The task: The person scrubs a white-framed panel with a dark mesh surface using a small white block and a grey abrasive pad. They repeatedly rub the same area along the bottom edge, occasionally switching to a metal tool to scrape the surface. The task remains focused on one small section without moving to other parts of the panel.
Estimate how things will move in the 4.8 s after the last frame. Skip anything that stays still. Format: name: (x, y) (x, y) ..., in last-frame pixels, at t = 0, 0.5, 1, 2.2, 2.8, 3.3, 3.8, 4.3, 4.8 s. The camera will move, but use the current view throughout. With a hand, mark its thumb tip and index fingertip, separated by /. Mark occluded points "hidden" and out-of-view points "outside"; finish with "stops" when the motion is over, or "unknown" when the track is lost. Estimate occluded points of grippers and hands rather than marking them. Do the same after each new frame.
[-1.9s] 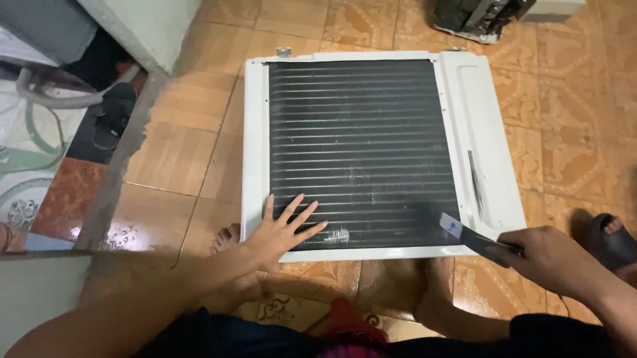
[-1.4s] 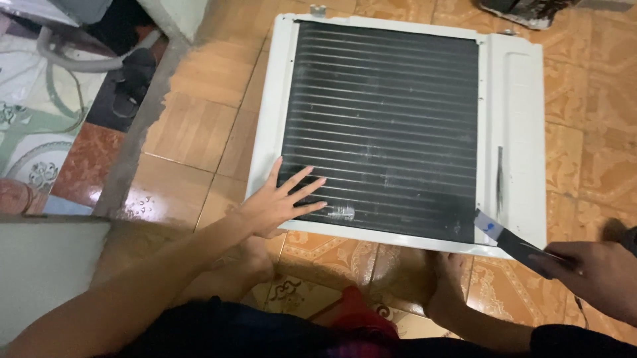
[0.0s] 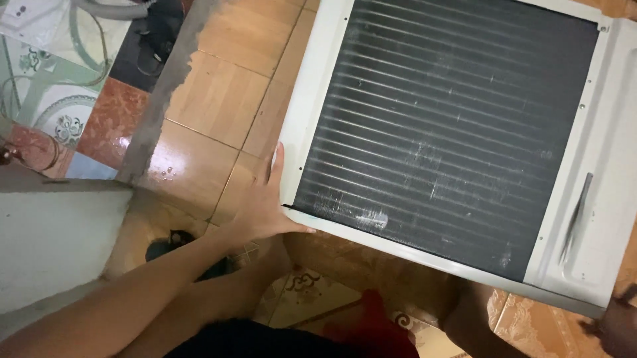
white air conditioner unit with dark fins: (458, 134) (437, 124) (448, 140) (440, 152) (441, 150) (442, 140) (440, 137) (408, 147) (408, 147)
metal strip with white and blue label: hidden (599, 261) (602, 280) outside outside outside outside (406, 198) (351, 186)
plain grey metal strip: hidden (621, 280) (624, 299) outside outside outside outside (435, 266) (407, 249)
left hand: (315, 230)/(280, 140) (301, 230)/(282, 145) (302, 235)/(286, 152) (311, 240)/(280, 157) (316, 241)/(276, 157) (317, 239)/(279, 157) (321, 234)/(276, 150) (382, 199)/(393, 185) (354, 210)/(359, 197)
right hand: (455, 332)/(464, 329) (528, 355)/(533, 353) (600, 310)/(603, 309) outside/(627, 281) outside (629, 268)/(636, 261) (631, 280)/(631, 269) (416, 253)/(416, 250) (397, 232)/(385, 233)

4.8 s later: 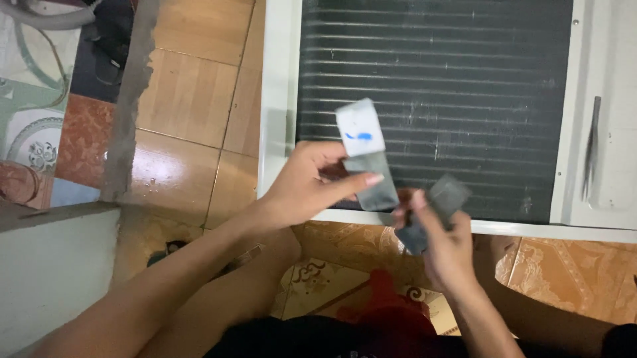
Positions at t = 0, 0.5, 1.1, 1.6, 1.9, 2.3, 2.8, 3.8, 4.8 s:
metal strip with white and blue label: (366, 155) (319, 171) (317, 187) (321, 188) (325, 187) (325, 188) (326, 187) (319, 183) (321, 182)
plain grey metal strip: (433, 213) (436, 198) (409, 202) (395, 193) (389, 184) (389, 183) (373, 193) (413, 188) (397, 185)
left hand: (373, 184)/(377, 165) (342, 167)/(346, 158) (335, 181)/(346, 180) (339, 182)/(347, 180) (340, 182)/(349, 179) (340, 181)/(348, 178) (340, 182)/(346, 181) (334, 177)/(343, 173) (337, 176)/(346, 173)
right hand: (421, 196)/(406, 197) (434, 184)/(415, 176) (378, 203)/(392, 186) (363, 195)/(378, 180) (359, 181)/(374, 169) (360, 178)/(375, 166) (357, 182)/(358, 179) (384, 188)/(389, 180) (372, 185)/(377, 179)

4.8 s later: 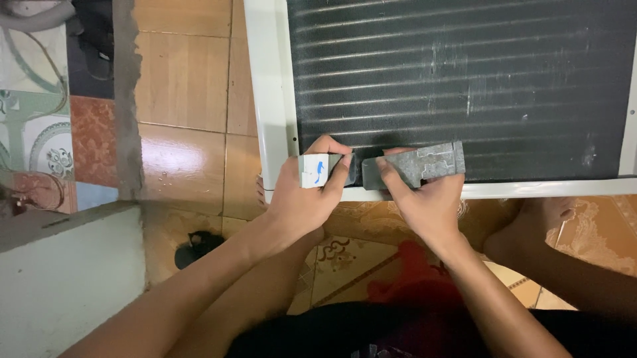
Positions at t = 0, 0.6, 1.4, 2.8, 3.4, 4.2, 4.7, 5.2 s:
plain grey metal strip: (413, 165) (403, 162) (404, 165) (407, 169) (403, 178) (408, 188) (406, 190) (402, 191)

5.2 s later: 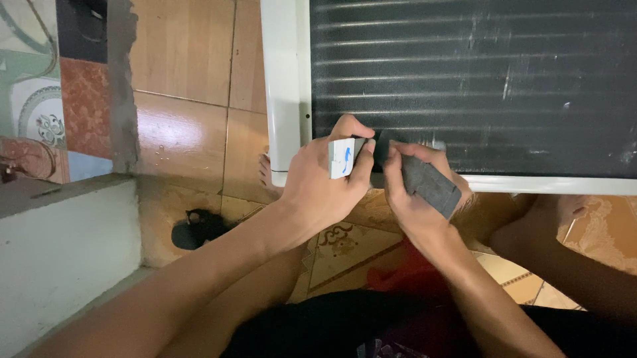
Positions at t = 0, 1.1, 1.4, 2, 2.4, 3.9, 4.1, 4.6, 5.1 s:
plain grey metal strip: (419, 179) (427, 155) (454, 151) (450, 152) (433, 152) (429, 154) (428, 154) (430, 154) (436, 151)
right hand: (394, 147)/(400, 147) (392, 145)/(390, 142) (416, 138)/(424, 119) (421, 154)/(415, 134) (412, 155)/(406, 139) (409, 152)/(404, 140) (409, 152)/(404, 139) (409, 149)/(402, 142) (408, 150)/(406, 138)

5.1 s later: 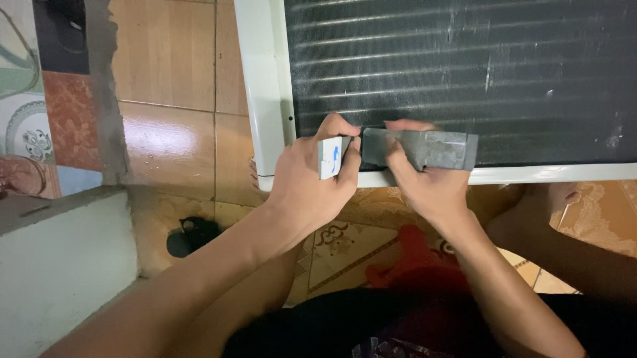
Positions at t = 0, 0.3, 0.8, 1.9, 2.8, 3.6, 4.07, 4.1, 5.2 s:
plain grey metal strip: (419, 149) (412, 151) (410, 151) (421, 148) (465, 132) (466, 136) (431, 152) (432, 152) (415, 153)
left hand: (352, 142)/(358, 136) (350, 143)/(355, 137) (351, 143)/(355, 137) (353, 144)/(362, 140) (358, 130)/(377, 134) (360, 137)/(372, 128) (358, 141)/(369, 133) stops
right hand: (392, 149)/(389, 137) (387, 144)/(384, 137) (389, 145)/(383, 137) (394, 139)/(389, 128) (446, 119)/(440, 100) (447, 125)/(440, 103) (414, 144)/(404, 133) (415, 144)/(405, 132) (403, 143)/(392, 132)

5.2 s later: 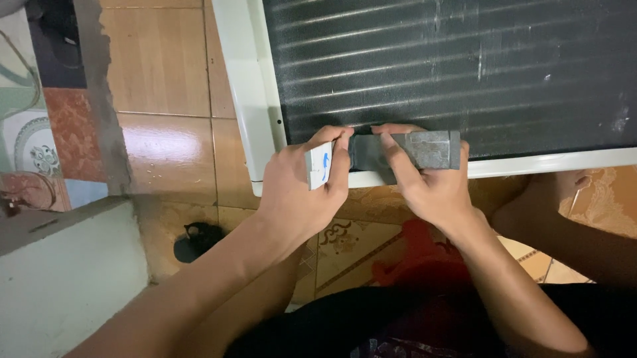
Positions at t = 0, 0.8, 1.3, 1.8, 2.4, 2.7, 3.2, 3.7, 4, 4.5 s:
plain grey metal strip: (404, 151) (406, 146) (430, 150) (426, 151) (416, 155) (410, 149) (410, 146) (392, 117) (389, 121) (398, 140)
left hand: (342, 146)/(349, 136) (348, 138)/(358, 131) (346, 139)/(359, 129) (343, 138)/(359, 129) (347, 141)/(360, 126) (348, 142)/(360, 124) (347, 142)/(360, 127) (348, 149)/(358, 135) stops
right hand: (390, 142)/(380, 131) (387, 138)/(374, 135) (411, 142)/(397, 136) (408, 143)/(391, 140) (400, 143)/(385, 143) (398, 137)/(382, 141) (395, 137)/(377, 137) (380, 127)/(371, 128) (379, 131)/(367, 133) (386, 141)/(376, 132)

